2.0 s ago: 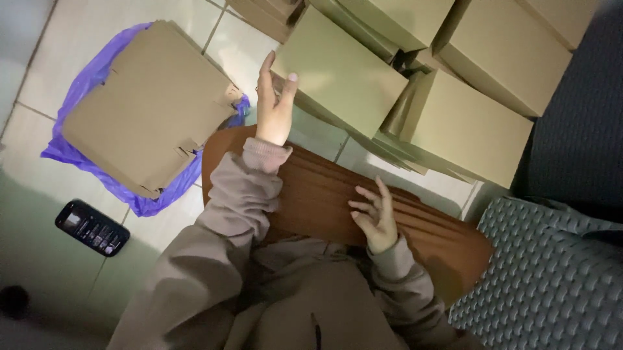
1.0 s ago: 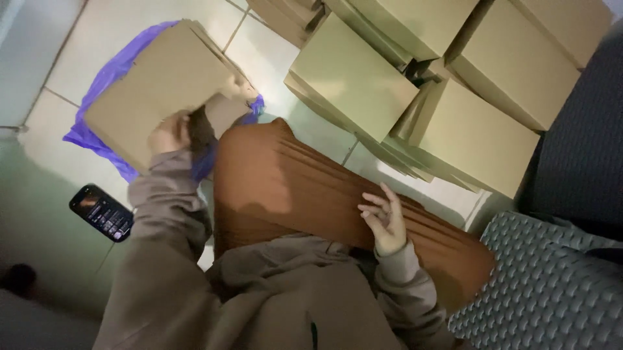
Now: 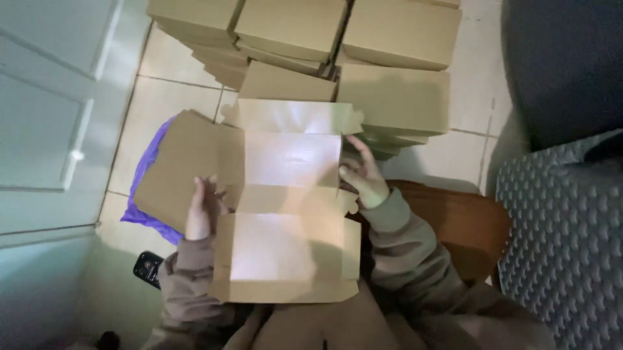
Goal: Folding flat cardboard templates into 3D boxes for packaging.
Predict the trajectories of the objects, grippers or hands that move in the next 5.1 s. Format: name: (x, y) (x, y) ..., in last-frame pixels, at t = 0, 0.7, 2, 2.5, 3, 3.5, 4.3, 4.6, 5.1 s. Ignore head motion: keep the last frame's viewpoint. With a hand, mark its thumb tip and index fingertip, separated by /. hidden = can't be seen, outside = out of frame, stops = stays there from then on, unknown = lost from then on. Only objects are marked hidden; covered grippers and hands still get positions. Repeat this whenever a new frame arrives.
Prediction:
brown cardboard box template: (290, 199) (322, 206) (299, 214) (239, 226) (255, 230) (289, 219) (313, 217) (311, 240) (312, 208)
left hand: (197, 180)/(217, 177) (309, 179)/(292, 155) (287, 169)/(273, 145) (253, 168)/(261, 157) (255, 185)/(257, 182) (268, 190)/(252, 159) (271, 208)/(268, 183) (263, 210)/(269, 208) (251, 218)/(264, 201)
right hand: (341, 167)/(352, 137) (334, 184)/(345, 164) (385, 158)/(386, 153) (353, 163)/(354, 144) (375, 169)/(370, 179) (364, 207)/(383, 150) (354, 202)/(360, 201) (367, 226)/(359, 211) (372, 190)/(367, 182)

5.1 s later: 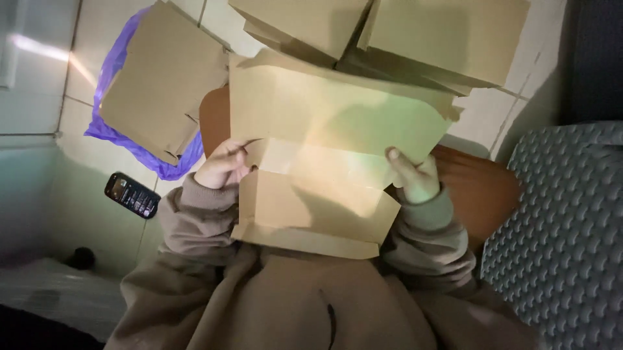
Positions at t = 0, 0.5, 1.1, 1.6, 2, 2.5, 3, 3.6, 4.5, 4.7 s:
brown cardboard box template: (324, 160) (321, 165) (334, 148) (333, 154) (315, 226) (350, 136) (344, 123) (396, 113) (355, 92) (307, 89)
left hand: (247, 159)/(263, 140) (289, 168)/(286, 156) (284, 186)/(287, 147) (282, 169)/(284, 144) (245, 165)/(274, 166) (272, 160)/(286, 131) (298, 164)/(290, 145) (303, 197)/(314, 157) (291, 179)/(275, 148) (249, 192)/(243, 172)
right hand: (394, 148)/(390, 138) (369, 196)/(371, 151) (369, 182)/(377, 170) (394, 168)/(396, 156) (389, 199)/(381, 186) (416, 162)/(423, 130) (380, 180)/(395, 150) (382, 191)/(396, 175) (363, 202)/(376, 172) (372, 206)/(381, 172)

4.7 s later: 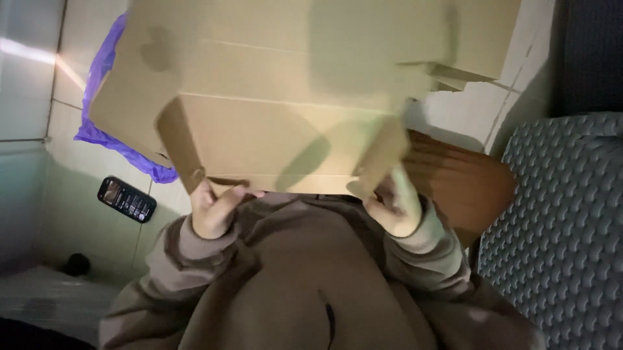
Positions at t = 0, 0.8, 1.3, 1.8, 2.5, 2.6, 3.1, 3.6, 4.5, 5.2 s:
brown cardboard box template: (297, 83) (262, 119) (266, 120) (264, 120) (276, 108) (290, 102) (275, 105) (280, 116) (319, 123) (329, 114)
left hand: (241, 189)/(234, 168) (270, 214)/(269, 199) (256, 193)/(259, 187) (266, 210)/(267, 198) (297, 146)/(280, 110) (308, 161)/(290, 114) (276, 149)/(233, 101) (302, 174)/(245, 111) (322, 183)/(292, 127) (323, 190)/(316, 152)
right hand: (365, 200)/(374, 165) (315, 204)/(311, 194) (317, 183)/(322, 182) (337, 150)/(344, 122) (305, 180)/(309, 179) (319, 194)/(319, 193) (359, 192)/(364, 206) (354, 203)/(382, 152) (355, 188)/(375, 188) (353, 194)/(371, 191)

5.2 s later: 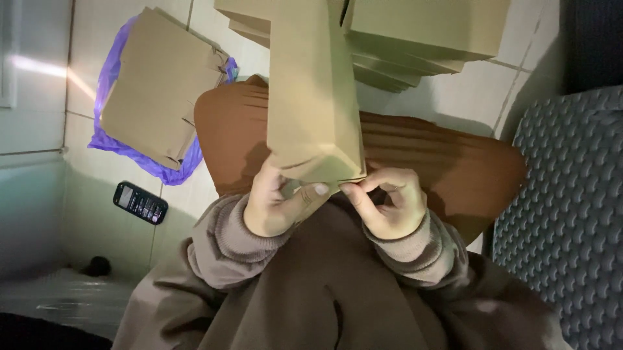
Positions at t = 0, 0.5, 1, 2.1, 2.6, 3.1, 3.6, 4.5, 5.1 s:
brown cardboard box template: (313, 107) (327, 119) (321, 208) (315, 198) (286, 195) (296, 125) (287, 156) (292, 146) (294, 153)
left hand: (314, 184)/(302, 146) (296, 203)/(342, 207) (296, 224)/(317, 195) (316, 194)/(340, 162) (267, 248)/(254, 201) (327, 212)/(321, 218) (286, 144)/(266, 101) (293, 156)/(291, 154) (315, 166)/(308, 150)
right hand: (343, 186)/(361, 182) (365, 215)/(361, 187) (351, 242)/(378, 248) (352, 227)/(334, 197) (411, 227)/(470, 182) (414, 159)/(432, 109) (353, 181)/(344, 155) (345, 180)/(361, 173) (344, 190)/(366, 184)

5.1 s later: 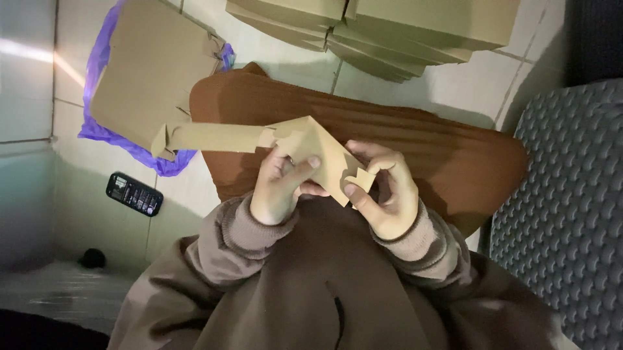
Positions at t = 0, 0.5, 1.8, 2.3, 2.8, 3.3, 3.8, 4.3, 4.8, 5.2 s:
brown cardboard box template: (297, 146) (296, 137) (330, 151) (332, 147) (315, 166) (296, 128) (287, 129) (281, 132) (282, 133) (281, 140)
left hand: (318, 159)/(311, 143) (319, 172)/(316, 151) (339, 177)/(338, 183) (334, 174)/(327, 175) (359, 198)/(360, 181) (349, 178)/(353, 156) (324, 149)/(317, 154) (330, 155)/(326, 159) (333, 152)/(329, 154) (337, 156)/(333, 163)
right hand: (349, 185)/(372, 179) (350, 184)/(367, 184) (376, 204)/(354, 188) (369, 191)/(372, 169) (375, 218)/(380, 188) (345, 173)/(367, 139) (359, 159)/(376, 132) (357, 160)/(378, 135) (356, 162)/(375, 139) (347, 166)/(370, 142)

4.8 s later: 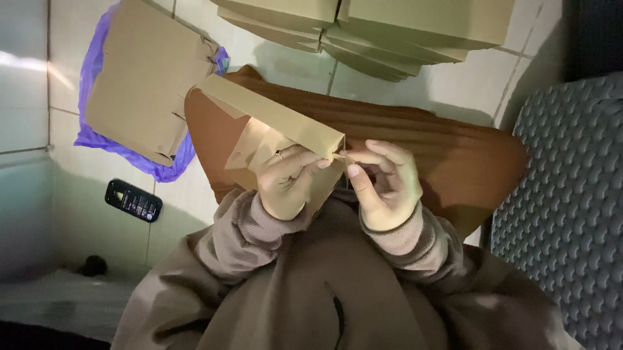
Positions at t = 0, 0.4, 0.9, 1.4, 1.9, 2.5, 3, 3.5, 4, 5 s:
brown cardboard box template: (277, 139) (277, 146) (281, 152) (357, 151) (363, 172) (390, 183) (392, 179) stops
left hand: (329, 156)/(326, 159) (334, 161)/(330, 167) (328, 169)/(335, 172) (256, 142)/(229, 139) (317, 154)/(326, 148) (358, 190)/(357, 171) (362, 197)/(357, 178) (367, 205)/(357, 184) (369, 211)/(361, 191) (360, 205)/(356, 188)
right hand: (353, 167)/(371, 143) (344, 171)/(366, 146) (334, 170)/(374, 140) (444, 142)/(497, 110) (509, 156)/(512, 155) (378, 179)/(390, 173) (372, 186)/(386, 183) (370, 191)/(384, 185) (376, 196)/(388, 192) (367, 191)/(379, 191)

